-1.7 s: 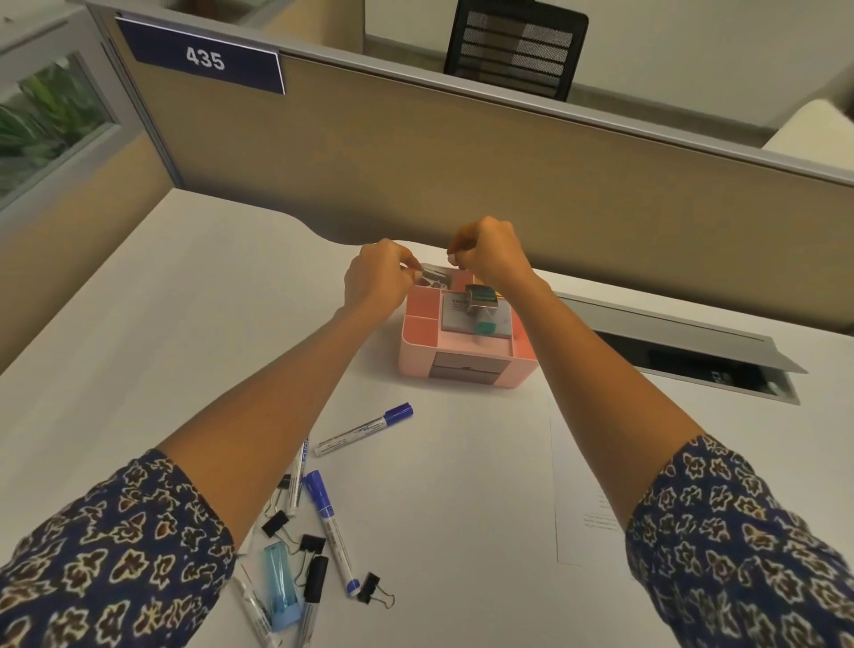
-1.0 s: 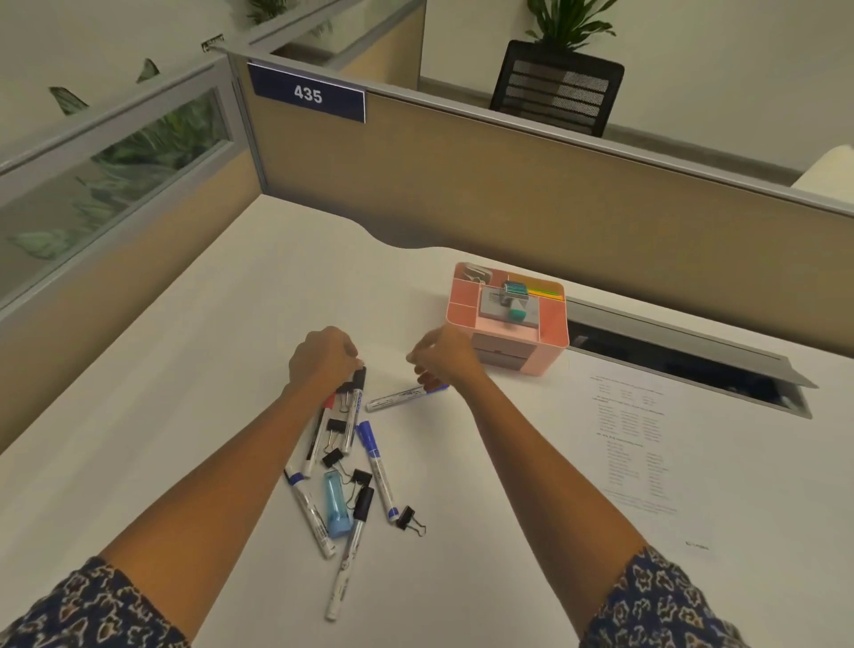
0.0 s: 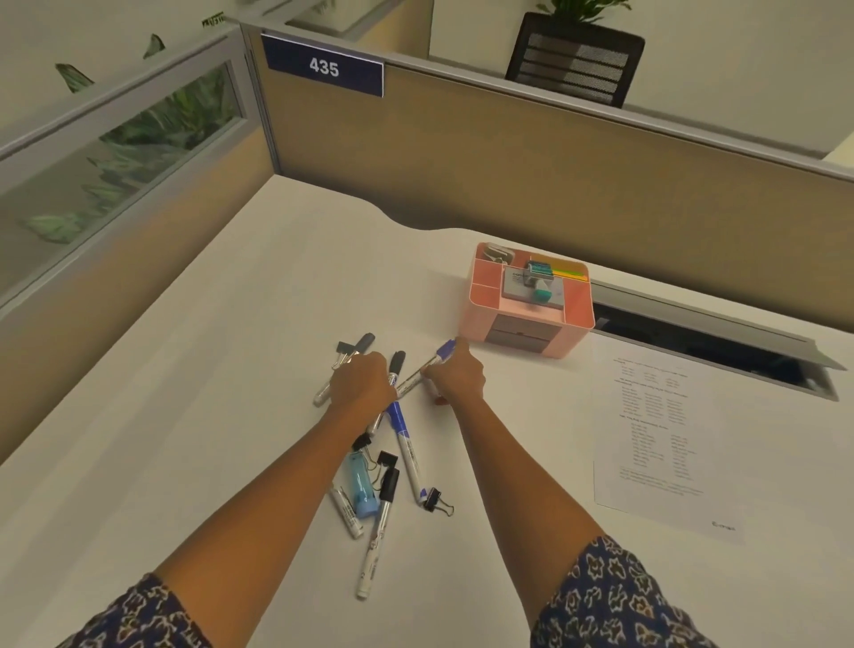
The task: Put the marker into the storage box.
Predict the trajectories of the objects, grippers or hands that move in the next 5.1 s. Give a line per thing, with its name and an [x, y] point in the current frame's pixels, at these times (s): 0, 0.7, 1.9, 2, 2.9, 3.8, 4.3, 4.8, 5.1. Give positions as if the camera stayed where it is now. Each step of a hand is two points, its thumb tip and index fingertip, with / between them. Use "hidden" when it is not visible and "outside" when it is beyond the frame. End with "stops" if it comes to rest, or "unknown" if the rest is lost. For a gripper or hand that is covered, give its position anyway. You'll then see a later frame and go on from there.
blue-capped marker: [424, 370] [420, 377] [590, 315] [614, 297] [581, 296] stops
black-capped marker: [390, 382] [412, 381] [581, 316] [603, 298] [570, 279] stops
red-capped marker: [358, 414] [358, 414] [358, 414] [358, 414] [358, 414] [358, 414] [357, 402] [416, 391] [466, 373]
blue-capped marker: [407, 450] [407, 450] [407, 450] [407, 450] [407, 450] [407, 450] [411, 473] [424, 402] [471, 382]
left hand: [391, 391]/[380, 385] [421, 371]/[413, 367] [532, 392]/[519, 371] [529, 418]/[513, 387] [517, 431]/[489, 382] [366, 410]/[357, 386] [356, 414]/[347, 406] [414, 398]/[406, 382] [471, 381]/[459, 372]
right hand: [423, 371]/[450, 348] [421, 370]/[434, 339] [590, 304]/[599, 288] [614, 287]/[623, 276] [599, 277]/[610, 259] [425, 403]/[438, 394] [397, 443]/[408, 434] [434, 379]/[431, 378] [480, 372]/[482, 357]

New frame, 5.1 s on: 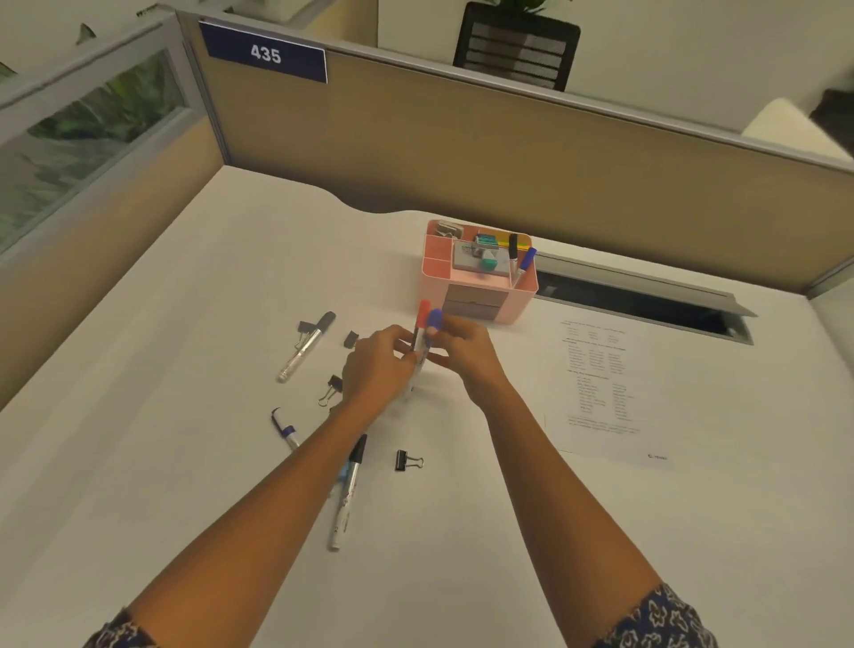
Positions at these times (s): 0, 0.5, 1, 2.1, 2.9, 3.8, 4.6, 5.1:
red-capped marker: [418, 334] [521, 312] [544, 234] [519, 249] stops
blue-capped marker: [426, 345] [528, 316] [550, 240] [521, 266] [521, 266] [521, 266] [521, 266] hidden
white marker with blue band: [290, 436] [290, 436] [290, 436] [290, 436] [309, 464] [355, 375] [481, 302] [530, 247]
black-capped marker: [347, 493] [347, 493] [347, 493] [347, 493] [354, 484] [378, 377] [488, 310] [538, 249]
left hand: [425, 343]/[414, 338] [518, 303]/[512, 302] [542, 235]/[538, 234] [350, 320]/[354, 313] [319, 424]/[296, 433] [372, 347]/[360, 346] [486, 280]/[487, 268] [531, 230]/[538, 221]
right hand: [432, 334]/[435, 322] [524, 297]/[529, 286] [547, 232]/[553, 225] [429, 322]/[432, 304] [362, 432]/[370, 427] [377, 358]/[387, 354] [490, 290]/[496, 280] [537, 239]/[543, 229]

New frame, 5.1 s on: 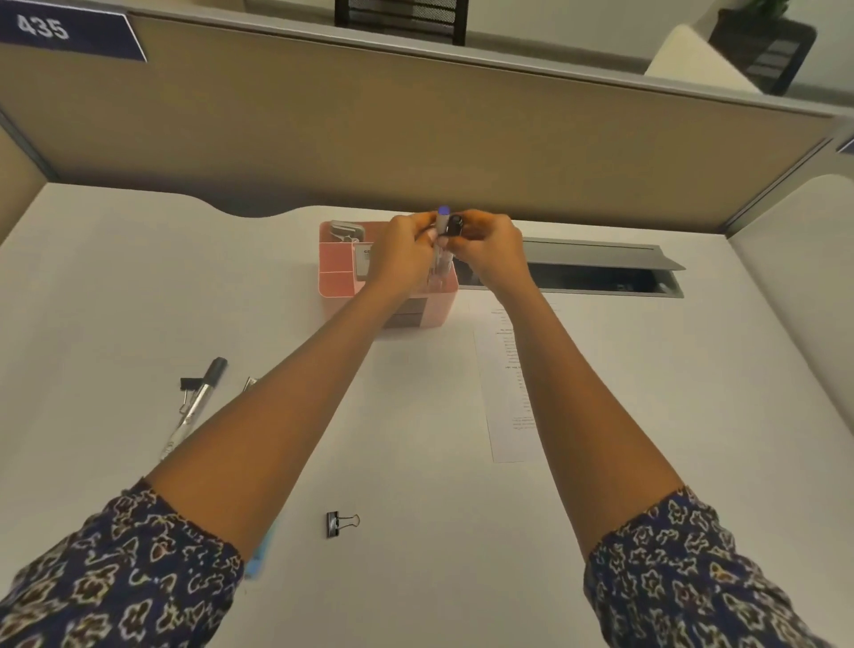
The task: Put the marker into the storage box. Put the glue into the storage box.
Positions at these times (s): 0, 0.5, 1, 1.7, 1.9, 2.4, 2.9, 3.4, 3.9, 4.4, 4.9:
black-capped marker: [450, 243] [448, 260] [448, 260] [448, 260] [448, 260] [448, 260] hidden hidden hidden hidden hidden
dark gray-capped marker: [195, 406] [195, 406] [195, 406] [203, 398] [259, 371] [385, 323] [453, 250] [446, 259] stops
left hand: [433, 228]/[441, 214] [389, 240]/[393, 218] [203, 369]/[193, 356] [202, 423]/[199, 406] [259, 397]/[251, 384] [378, 356]/[373, 340] [394, 345]/[393, 333] [360, 343]/[353, 325] [373, 417]/[348, 380] [273, 450]/[248, 421] [218, 495]/[201, 469]
right hand: [442, 238]/[449, 222] [452, 241]/[454, 227] [318, 341]/[315, 325] [273, 411]/[278, 399] [274, 381]/[293, 368] [378, 334]/[391, 320] [449, 257]/[458, 244] [451, 254]/[461, 239] [432, 299]/[440, 282] [303, 452]/[301, 431] [240, 571]/[232, 538]

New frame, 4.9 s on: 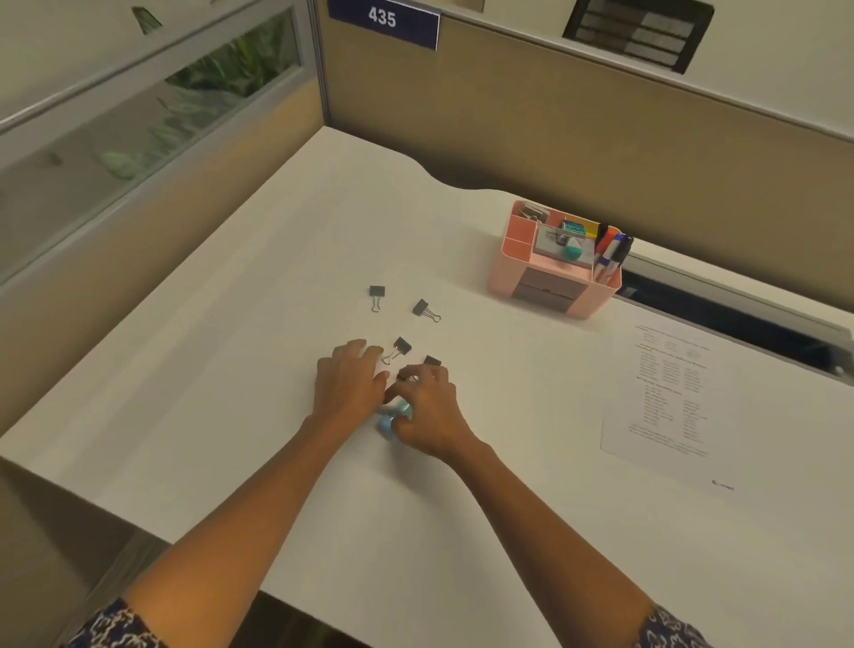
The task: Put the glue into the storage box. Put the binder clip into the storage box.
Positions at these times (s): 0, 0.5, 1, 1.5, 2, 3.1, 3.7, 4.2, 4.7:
light blue glue bottle: [392, 420] [427, 379] [491, 302] [535, 215] [517, 233] stops
translucent organizer drawer: [542, 299] [542, 299] [542, 299] [542, 299] [542, 299] [548, 283] [558, 275] [552, 282] [552, 282]
left hand: [383, 369]/[375, 347] [405, 369]/[408, 353] [491, 289]/[491, 279] [525, 210]/[532, 200] [517, 215]/[518, 199] [517, 251]/[507, 237] [517, 252]/[507, 237] [497, 265]/[496, 244] [427, 372]/[435, 347]
right hand: [391, 421]/[386, 400] [427, 385]/[423, 365] [490, 295]/[501, 284] [543, 205]/[553, 197] [553, 205]/[559, 198] [557, 291]/[558, 292] [559, 298]/[552, 303] [541, 317]/[536, 317] [436, 417]/[469, 390]

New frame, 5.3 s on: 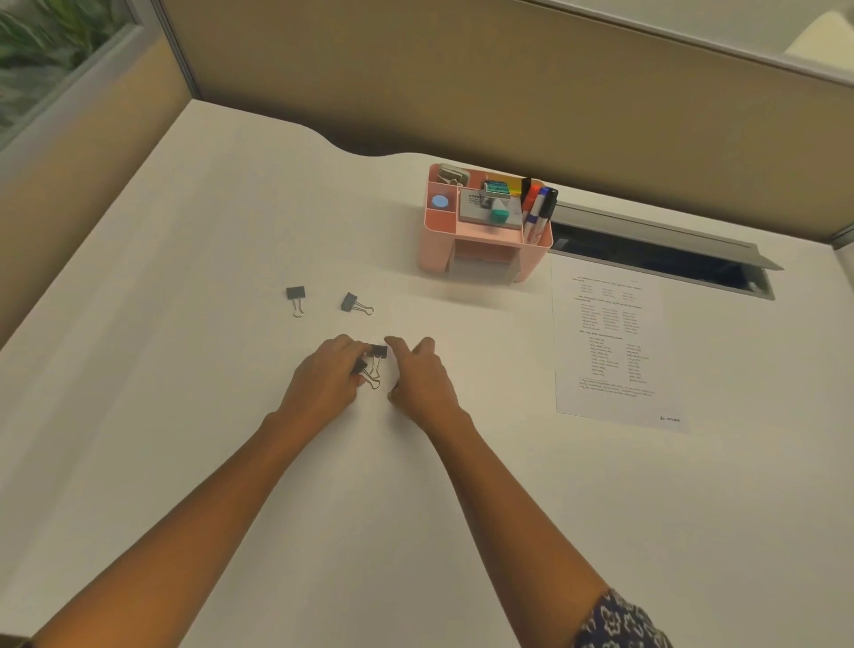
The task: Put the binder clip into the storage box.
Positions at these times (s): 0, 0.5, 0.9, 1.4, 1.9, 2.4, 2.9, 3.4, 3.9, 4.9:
black binder clip: [378, 355] [413, 359] [443, 354] [494, 251] hidden hidden hidden hidden hidden hidden
black binder clip: [363, 370] [366, 365] [371, 364] [407, 358] [410, 358] [411, 358] [408, 345] [432, 336] [448, 333] hidden
left hand: [360, 378]/[365, 351] [356, 376]/[360, 358] [364, 366]/[373, 353] [397, 356]/[403, 347] [396, 356]/[405, 348] [396, 356]/[406, 348] [404, 346]/[405, 334] [441, 338]/[432, 330] [459, 339]/[457, 320] [385, 321]/[390, 298]
right hand: [401, 388]/[390, 340] [417, 373]/[419, 346] [447, 360]/[447, 352] [480, 250]/[485, 240] [469, 247]/[475, 234] [470, 245]/[478, 232] [488, 234]/[491, 227] [443, 328]/[441, 343] [460, 339]/[457, 325] [470, 322]/[455, 313]

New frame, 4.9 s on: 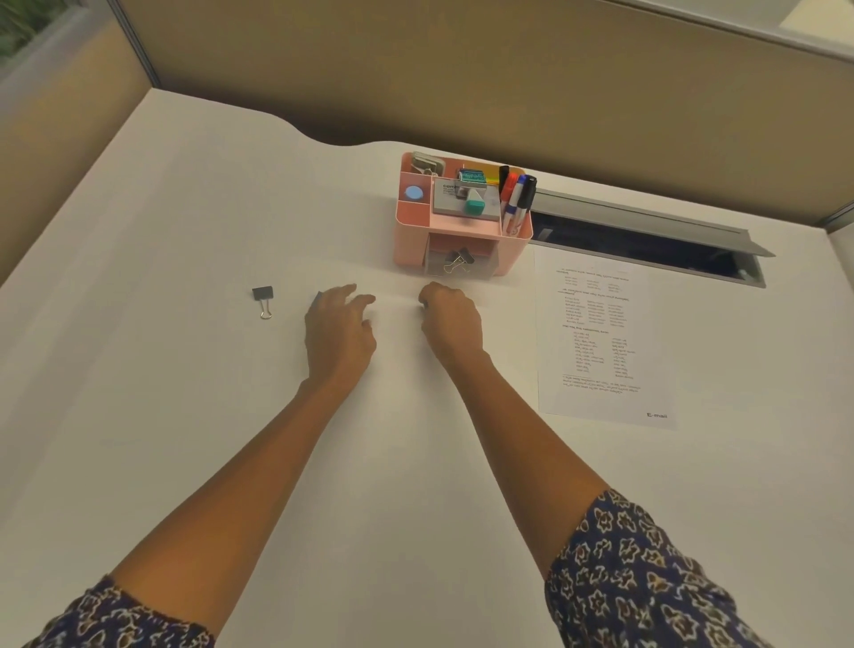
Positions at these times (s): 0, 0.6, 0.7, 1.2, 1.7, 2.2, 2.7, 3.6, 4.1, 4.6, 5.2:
black binder clip: [319, 297] [337, 303] [333, 303] [321, 304] [339, 308] [392, 321] [401, 326] hidden hidden hidden hidden
translucent organizer drawer: [460, 265] [460, 265] [460, 265] [460, 265] [460, 265] [460, 265] [460, 265] [460, 265] [460, 265] [460, 265] [465, 247]
left hand: [357, 321]/[362, 296] [324, 323]/[339, 307] [317, 322]/[332, 308] [318, 305]/[324, 298] [326, 310]/[338, 306] [386, 323]/[392, 318] [381, 339]/[393, 315] [463, 246]/[458, 230] [461, 246]/[455, 235] [462, 253]/[457, 241] [430, 260]/[419, 223]
right hand: [446, 320]/[431, 310] [436, 317]/[424, 303] [432, 300]/[423, 283] [450, 247]/[450, 231] [452, 251]/[456, 232] [425, 304]/[419, 292] [417, 338]/[409, 322] [464, 249]/[470, 238] [471, 247]/[476, 239] [462, 248]/[468, 234] [471, 266]/[482, 237]

